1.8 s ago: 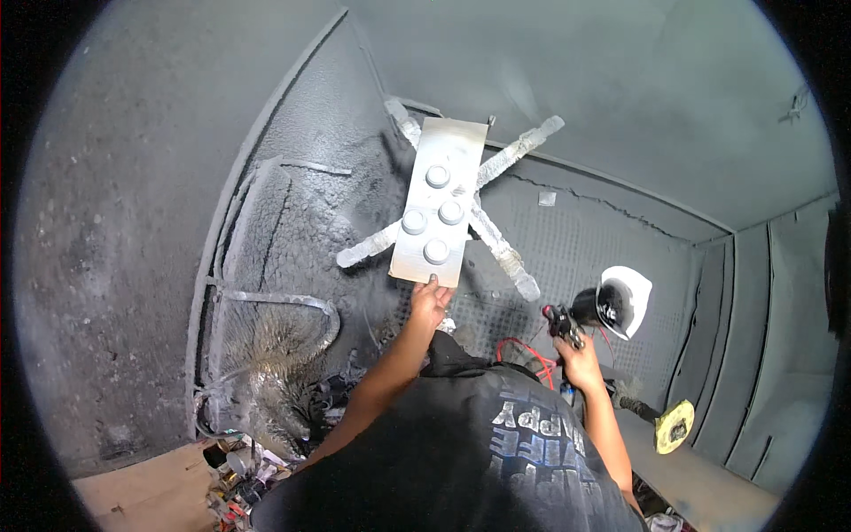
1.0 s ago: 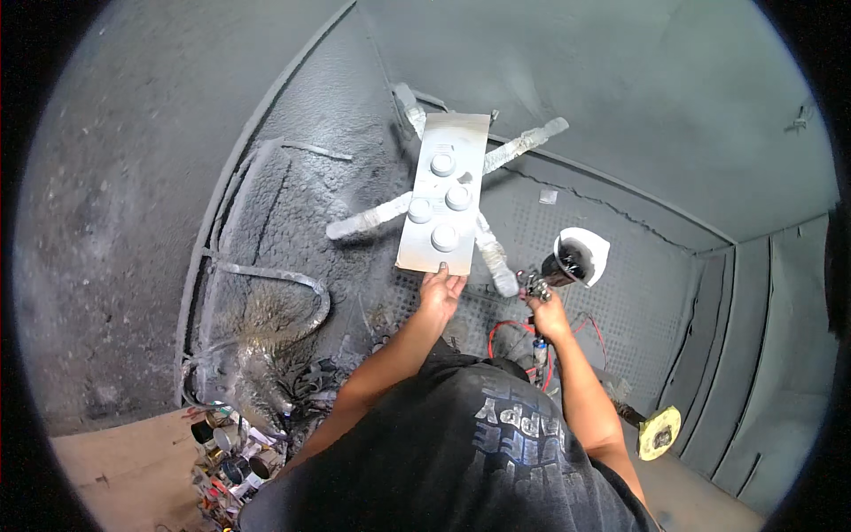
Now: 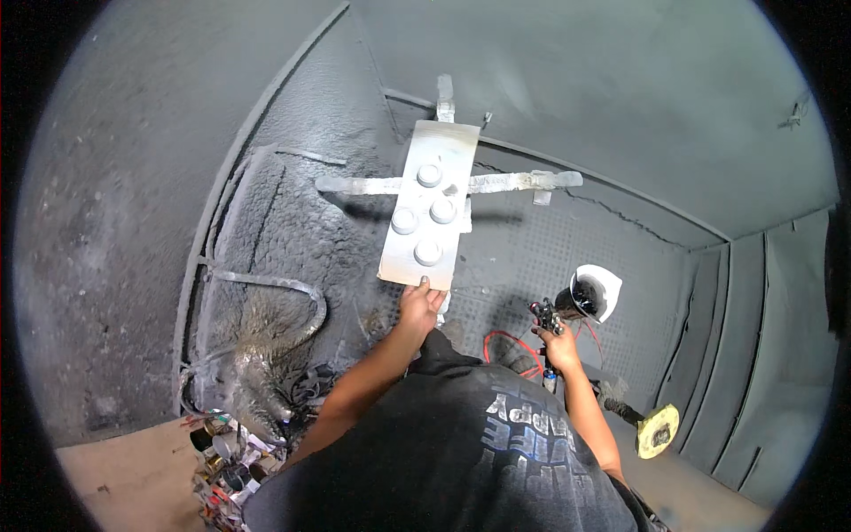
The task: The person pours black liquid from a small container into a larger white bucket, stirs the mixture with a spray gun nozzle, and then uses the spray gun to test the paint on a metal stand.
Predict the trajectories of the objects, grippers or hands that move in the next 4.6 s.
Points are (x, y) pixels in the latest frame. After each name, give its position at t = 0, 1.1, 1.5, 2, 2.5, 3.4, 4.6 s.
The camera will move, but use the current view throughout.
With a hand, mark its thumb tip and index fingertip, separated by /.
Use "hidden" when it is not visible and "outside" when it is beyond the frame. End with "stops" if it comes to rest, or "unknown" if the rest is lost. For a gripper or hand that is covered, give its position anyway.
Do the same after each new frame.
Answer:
spray gun with black cup and white filter: (565, 306) (564, 314) (568, 322) (592, 316) (602, 325) (599, 322) (569, 306)
left hand: (426, 278)/(424, 271) (414, 344)/(415, 350) (428, 338)/(430, 338) (486, 371)/(484, 370) (448, 320)/(450, 320) (441, 305)/(448, 310) (444, 308)/(451, 316)
right hand: (539, 330)/(536, 322) (541, 338)/(537, 331) (548, 363)/(538, 349) (568, 359)/(556, 352) (581, 363)/(572, 357) (571, 356)/(567, 361) (545, 346)/(546, 348)

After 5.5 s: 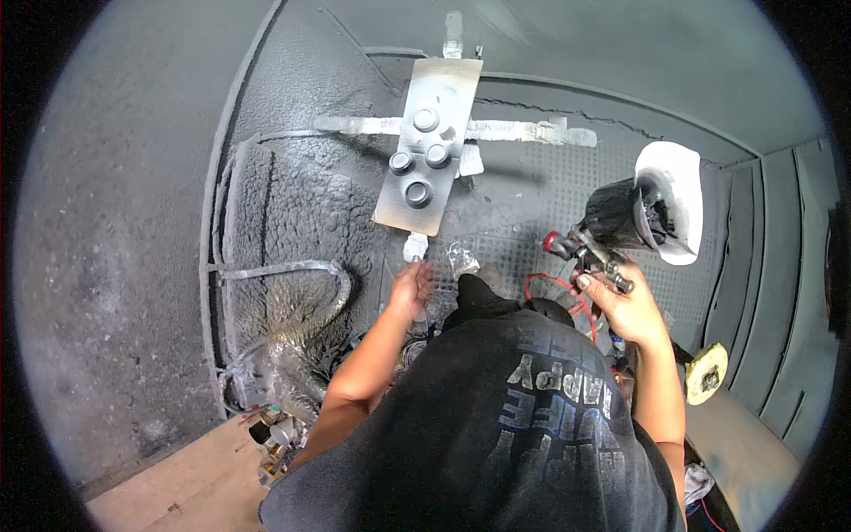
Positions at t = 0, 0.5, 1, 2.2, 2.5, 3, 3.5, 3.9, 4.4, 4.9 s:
cardboard panel with four round caps: (428, 146) (422, 135) (427, 119) (454, 115) (454, 118) (468, 128) (460, 143) (451, 148) (424, 144) (419, 124)
spray gun with black cup and white filter: (606, 234) (610, 206) (627, 185) (623, 208) (631, 207) (611, 218) (615, 201) (610, 194) (599, 168) (583, 113)
left hand: (416, 260)/(424, 264) (374, 242)/(387, 246) (463, 257)/(473, 261) (431, 261)/(454, 268) (368, 247)/(392, 253) (453, 278)/(463, 282) (475, 310)/(474, 324) (476, 314)/(479, 312) (483, 308)/(480, 302) (463, 250)/(486, 261)
right hand: (581, 283)/(581, 286) (580, 246)/(584, 261) (593, 218)/(594, 231) (590, 247)/(590, 252) (601, 240)/(602, 252) (584, 258)/(589, 271) (584, 239)/(587, 250) (582, 238)/(585, 245) (569, 213)/(573, 216) (550, 160)/(558, 163)

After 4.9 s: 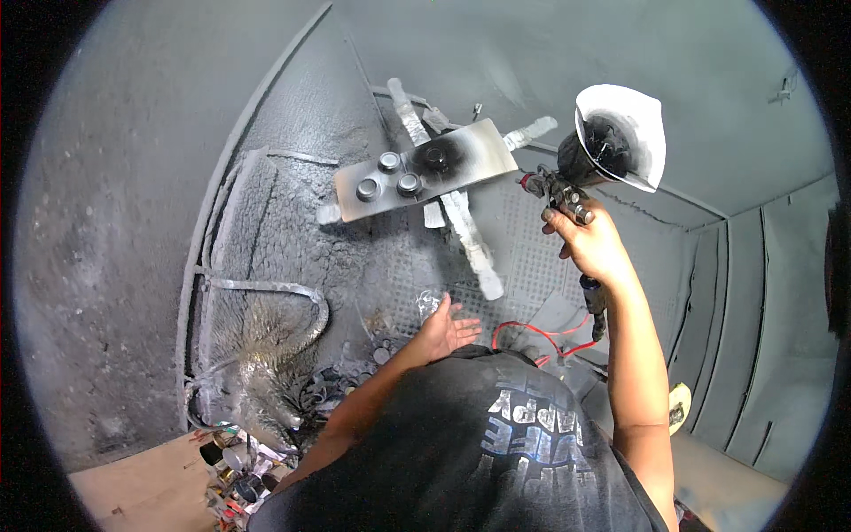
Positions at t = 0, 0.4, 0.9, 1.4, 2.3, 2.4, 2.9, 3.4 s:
cardboard panel with four round caps: (423, 169) (428, 164) (441, 163) (451, 170) (458, 189) (453, 192) (431, 197) (418, 184)
spray gun with black cup and white filter: (578, 177) (581, 180) (585, 185) (590, 251) (623, 257) (613, 262) (598, 260) (570, 236)
left hand: (445, 294)/(464, 307) (378, 285)/(406, 292) (392, 310)/(403, 316) (447, 345)/(448, 337) (388, 290)/(410, 302) (357, 279)/(384, 286) (417, 341)/(421, 347) (438, 363)/(443, 362)
right hand: (547, 214)/(551, 218) (552, 220)/(555, 231) (555, 224)/(560, 234) (559, 286)/(562, 297) (589, 287)/(589, 294) (584, 294)/(586, 304) (571, 296)/(575, 306) (545, 275)/(550, 288)

